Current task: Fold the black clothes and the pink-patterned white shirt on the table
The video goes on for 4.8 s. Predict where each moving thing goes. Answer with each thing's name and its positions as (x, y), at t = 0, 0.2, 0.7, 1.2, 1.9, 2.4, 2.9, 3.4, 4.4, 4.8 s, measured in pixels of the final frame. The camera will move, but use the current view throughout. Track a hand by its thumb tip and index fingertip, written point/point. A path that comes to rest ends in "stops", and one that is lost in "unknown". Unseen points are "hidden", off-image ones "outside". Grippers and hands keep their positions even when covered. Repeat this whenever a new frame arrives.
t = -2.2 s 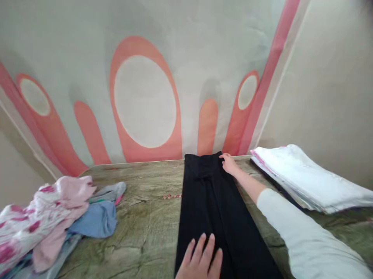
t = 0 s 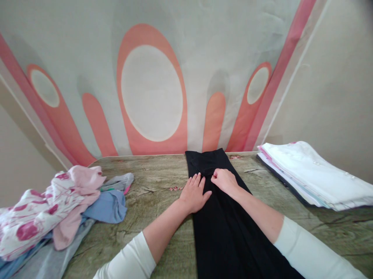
black shirt: (224, 209) (224, 210) (226, 211) (228, 212) (232, 209) (231, 207) (230, 211) (227, 213) (217, 203) (217, 202)
left hand: (211, 192)/(206, 178) (211, 194)/(210, 181) (218, 204)/(216, 187) (224, 227)/(221, 199) (230, 250)/(233, 219) (233, 248)/(231, 213) (220, 219)/(219, 199) (207, 186)/(208, 181) (190, 152)/(189, 146) (196, 167)/(195, 156)
right hand: (214, 177)/(214, 178) (214, 176)/(215, 178) (215, 181)/(211, 182) (220, 184)/(216, 185) (244, 215)/(234, 203) (243, 226)/(234, 218) (245, 232)/(239, 228) (238, 216)/(228, 199) (221, 151)/(224, 146) (228, 167)/(230, 158)

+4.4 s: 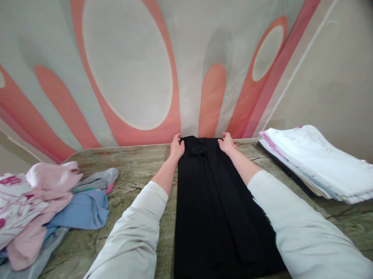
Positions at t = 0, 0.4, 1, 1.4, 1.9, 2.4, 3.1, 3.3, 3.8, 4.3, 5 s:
left hand: (183, 142)/(181, 134) (190, 158)/(188, 146) (209, 210)/(208, 189) (209, 210)/(208, 189) (212, 213)/(209, 189) (213, 216)/(209, 189) (214, 217)/(211, 192) (217, 221)/(212, 192) (229, 248)/(229, 215) (223, 235)/(238, 225) (224, 239)/(238, 233)
right hand: (219, 139)/(222, 133) (226, 156)/(228, 147) (229, 236)/(222, 234) (226, 263)/(217, 257) (227, 264)/(229, 273) (227, 236)/(217, 231) (225, 246)/(215, 236) (234, 265)/(230, 269) (245, 237)/(245, 236) (259, 258)/(248, 261) (253, 262)/(245, 265)

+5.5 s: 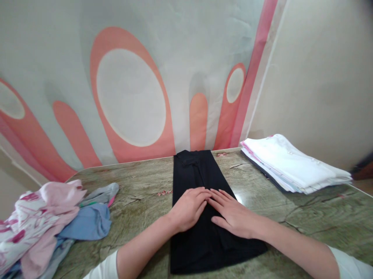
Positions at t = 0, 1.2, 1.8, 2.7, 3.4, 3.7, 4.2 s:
black shirt: (204, 201) (201, 208) (204, 207) (203, 205) (196, 201) stops
left hand: (206, 204)/(214, 197) (226, 276)/(224, 231) (218, 216)/(216, 196) (214, 195)/(208, 182) (172, 169)/(168, 164) (176, 163)/(171, 159) (173, 158)/(170, 154)
right hand: (213, 222)/(205, 200) (220, 202)/(213, 191) (210, 184)/(208, 171) (203, 163)/(205, 157) (181, 160)/(181, 159) (181, 162)/(181, 160) (184, 161)/(182, 158)

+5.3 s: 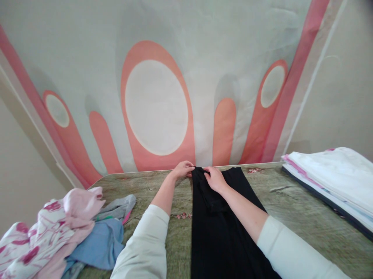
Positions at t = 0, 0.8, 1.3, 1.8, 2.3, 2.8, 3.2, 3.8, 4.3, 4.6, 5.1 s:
black shirt: (223, 223) (225, 225) (228, 224) (230, 225) (232, 228) (233, 231) (232, 227) (232, 224) stops
left hand: (196, 168)/(194, 168) (209, 177)/(212, 175) (216, 176)/(210, 178) (215, 178)/(217, 176) (215, 176)/(219, 177) (212, 177)/(213, 175) (231, 193)/(228, 180) (233, 198)/(226, 179) (213, 179)/(209, 179) (207, 177)/(206, 178) (207, 179)/(207, 178)
right hand: (206, 173)/(204, 170) (224, 161)/(221, 157) (232, 169)/(230, 169) (226, 171)/(222, 168) (226, 168)/(227, 168) (236, 159)/(233, 164) (234, 161)/(231, 161) (242, 156)/(238, 159) (233, 182)/(233, 171) (237, 178)/(237, 170) (232, 181)/(231, 171)

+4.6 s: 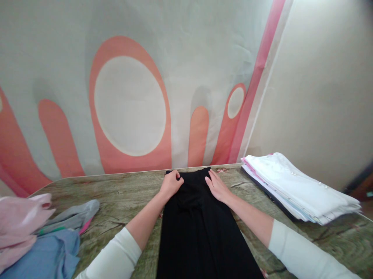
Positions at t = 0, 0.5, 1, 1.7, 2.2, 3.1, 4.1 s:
black shirt: (199, 221) (198, 220) (201, 227) (200, 221) (200, 222) (200, 225) (202, 231)
left hand: (181, 178)/(179, 180) (181, 180)/(181, 179) (200, 195)/(202, 189) (167, 182)/(170, 176) (170, 177)/(167, 180) (184, 183)/(183, 175) (176, 182)/(175, 175)
right hand: (206, 178)/(208, 172) (202, 181)/(203, 172) (203, 182)/(199, 174) stops

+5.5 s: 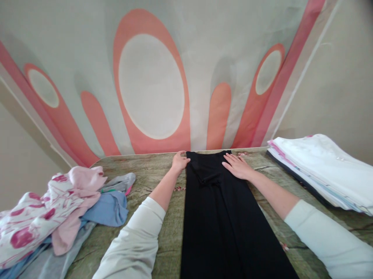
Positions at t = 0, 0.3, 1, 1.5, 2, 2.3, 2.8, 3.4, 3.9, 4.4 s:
left hand: (191, 160)/(186, 152) (188, 157)/(187, 150) (194, 161)/(195, 158) (195, 163)/(190, 166) (198, 165)/(194, 169) (195, 158)/(195, 164) (195, 158)/(194, 164) (198, 167)/(193, 173) (193, 162)/(192, 163) (192, 163)/(192, 159)
right hand: (223, 163)/(224, 156) (224, 161)/(225, 155) (223, 162)/(221, 162) (216, 178)/(217, 179) (214, 181)/(211, 179) (215, 181)/(215, 181) (218, 181)/(217, 182) (221, 154)/(218, 153) (218, 153)/(218, 153) (220, 152)/(219, 151)

